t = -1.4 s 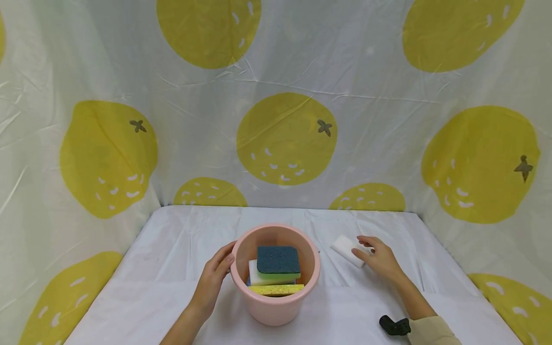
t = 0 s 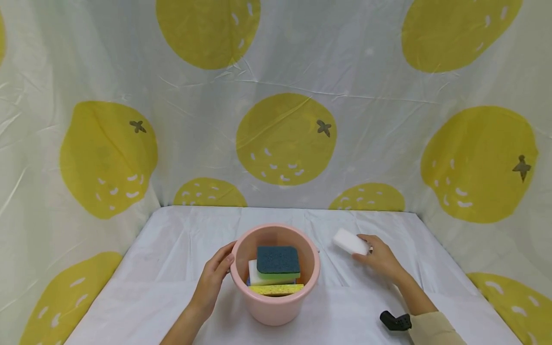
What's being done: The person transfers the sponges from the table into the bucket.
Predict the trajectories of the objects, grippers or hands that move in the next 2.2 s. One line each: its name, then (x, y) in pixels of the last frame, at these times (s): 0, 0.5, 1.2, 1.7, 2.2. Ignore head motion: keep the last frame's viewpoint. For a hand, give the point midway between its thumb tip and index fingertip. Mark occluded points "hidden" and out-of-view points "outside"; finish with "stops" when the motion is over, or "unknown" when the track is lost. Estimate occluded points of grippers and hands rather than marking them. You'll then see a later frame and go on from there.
white rectangular sponge: (350, 242) (346, 235) (327, 221) (299, 225) (281, 233)
right hand: (361, 247) (358, 239) (340, 226) (311, 229) (293, 238)

